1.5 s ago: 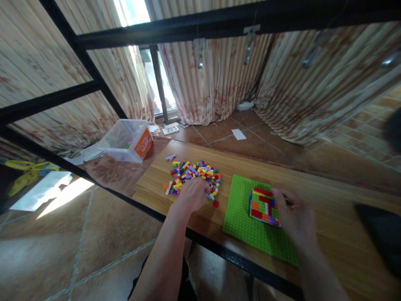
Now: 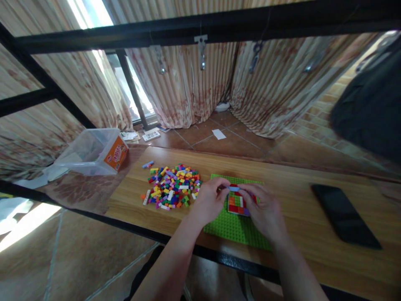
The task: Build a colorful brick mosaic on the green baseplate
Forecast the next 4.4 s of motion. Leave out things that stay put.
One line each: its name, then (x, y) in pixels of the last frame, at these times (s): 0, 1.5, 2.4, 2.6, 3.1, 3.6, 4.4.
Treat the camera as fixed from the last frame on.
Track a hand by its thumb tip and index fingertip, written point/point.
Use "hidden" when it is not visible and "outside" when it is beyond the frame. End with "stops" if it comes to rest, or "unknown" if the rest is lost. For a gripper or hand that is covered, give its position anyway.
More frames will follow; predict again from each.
left hand: (226, 190)/(230, 189) (229, 191)/(227, 177) (232, 186)/(237, 183) (228, 183)/(235, 182) (224, 180)/(229, 179) (207, 175)/(210, 172) (146, 169)/(147, 161)
right hand: (241, 191)/(237, 189) (242, 188)/(241, 186) (241, 189)/(241, 184) (246, 185)/(244, 183) (241, 185)/(242, 186) (240, 187)/(241, 188) (239, 187)/(241, 191)

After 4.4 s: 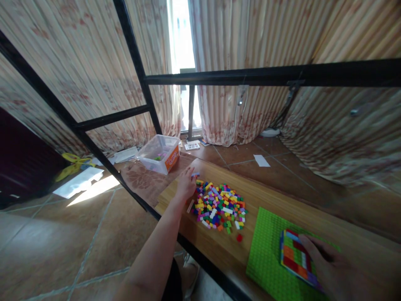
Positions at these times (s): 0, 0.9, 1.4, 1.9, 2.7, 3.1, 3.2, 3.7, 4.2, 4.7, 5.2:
long light blue brick: (195, 176) hidden hidden (228, 187) (284, 233) (236, 184) (227, 179) (246, 204) (269, 231) (321, 242) (319, 245)
small orange brick: hidden hidden hidden hidden (291, 239) (264, 236) (250, 236) (242, 224) hidden hidden hidden
left hand: (194, 177)/(196, 170) (202, 189)/(206, 186) (200, 192)/(203, 190) (228, 194)/(231, 193) (296, 250)/(282, 244) (246, 193)/(239, 192) (237, 185)/(231, 186) (243, 203)/(244, 210) (272, 229)/(270, 234) (280, 235)/(282, 229) (280, 242)/(281, 231)
right hand: (301, 236)/(299, 242) (302, 236)/(299, 240) (301, 236)/(299, 240) (303, 235)/(300, 236) (289, 238)/(282, 240) (264, 237)/(257, 238) (254, 237)/(248, 242) (248, 230)/(240, 222) (276, 234)/(267, 230) (331, 254)/(325, 249) (334, 257)/(322, 250)

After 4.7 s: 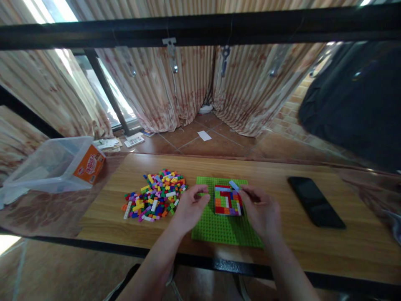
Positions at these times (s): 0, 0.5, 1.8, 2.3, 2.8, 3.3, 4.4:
long light blue brick: (234, 186) (234, 189) (233, 196) stops
long white brick: (128, 210) (128, 210) (128, 210) (128, 210) (128, 210) (128, 210) (223, 205)
left hand: (208, 196)/(211, 190) (211, 201)/(212, 191) (214, 204)/(214, 196) (214, 205)/(215, 196) (207, 196)/(210, 191) (132, 219)/(125, 215) (225, 211)/(223, 208)
right hand: (239, 191)/(237, 190) (240, 193)/(235, 192) (235, 187)/(230, 185) (232, 188)/(228, 189) (233, 190)/(230, 192) (234, 190)/(231, 192) (232, 197)/(230, 183)

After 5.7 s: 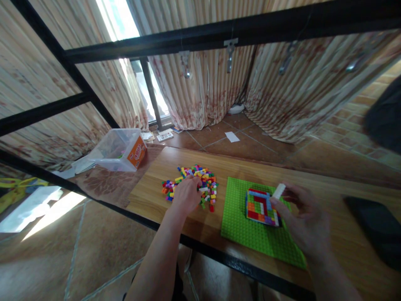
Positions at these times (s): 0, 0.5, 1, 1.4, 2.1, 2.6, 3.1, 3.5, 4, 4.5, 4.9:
long white brick: (279, 191) (288, 190) (269, 204) (264, 204) (259, 200) (262, 202) (266, 205) stops
long white brick: (204, 190) (205, 185) (206, 177) (212, 179) (218, 181) (217, 182) (218, 181) (243, 194) (239, 194) (202, 171) (209, 177)
small dark green brick: hidden hidden hidden hidden (223, 183) (222, 182) (223, 182) (248, 192) (243, 198) (221, 197) (219, 187)
left hand: (197, 192)/(201, 188) (200, 185)/(202, 189) (205, 181)/(205, 187) (210, 184)/(211, 190) (217, 186)/(218, 191) (216, 185)/(216, 191) (218, 186)/(218, 191) (246, 196)/(245, 201) (248, 199)/(241, 205) (208, 172)/(205, 174) (216, 179)/(214, 176)
right hand: (272, 199)/(280, 185) (285, 198)/(283, 186) (267, 213)/(266, 195) (264, 213)/(263, 195) (259, 198)/(262, 205) (266, 200)/(267, 207) (272, 195)/(274, 203) (249, 195)/(247, 189) (243, 196)/(240, 196) (222, 198)/(217, 199) (226, 196)/(218, 192)

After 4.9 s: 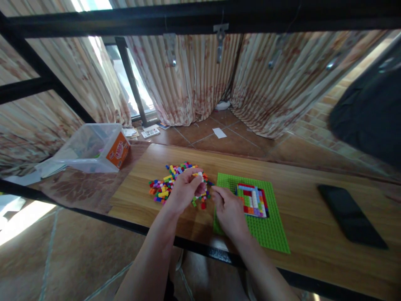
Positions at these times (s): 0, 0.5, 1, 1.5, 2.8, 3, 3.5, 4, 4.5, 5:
long white brick: (254, 199) (254, 199) (254, 199) (254, 199) (254, 199) (254, 199) (255, 199) (254, 202) (244, 200) (244, 201)
long white brick: (199, 175) (236, 193) (249, 192) (249, 188) hidden hidden (259, 189) (262, 190) (254, 194) (254, 195)
left hand: (207, 176)/(205, 173) (239, 194)/(238, 197) (250, 194)/(250, 195) (249, 189)/(250, 190) (250, 202)/(252, 190) (250, 202)/(252, 191) (257, 213)/(256, 189) (254, 212)/(253, 198) (244, 208)/(242, 196) (244, 210)/(243, 198)
right hand: (217, 193)/(209, 189) (276, 190)/(270, 185) (281, 194)/(272, 190) (274, 196)/(267, 190) (268, 189)/(260, 189) (267, 187)/(261, 185) (262, 193)/(254, 184) (263, 194)/(257, 185) (255, 200)/(251, 188) (255, 199)/(250, 190)

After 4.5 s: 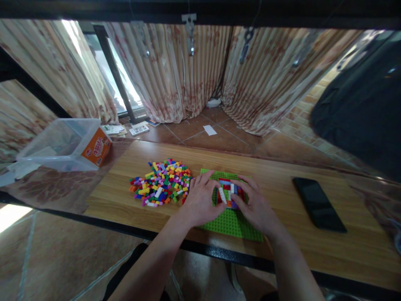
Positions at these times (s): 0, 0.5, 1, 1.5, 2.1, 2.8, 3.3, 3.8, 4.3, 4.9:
left hand: (222, 203)/(221, 191) (222, 204)/(221, 192) (224, 205)/(224, 191) (228, 202)/(229, 190) (232, 202)/(227, 191) (227, 196)/(228, 194) (224, 198)/(226, 197) (229, 203)/(228, 195) (220, 189)/(219, 182) (176, 195)/(183, 194)

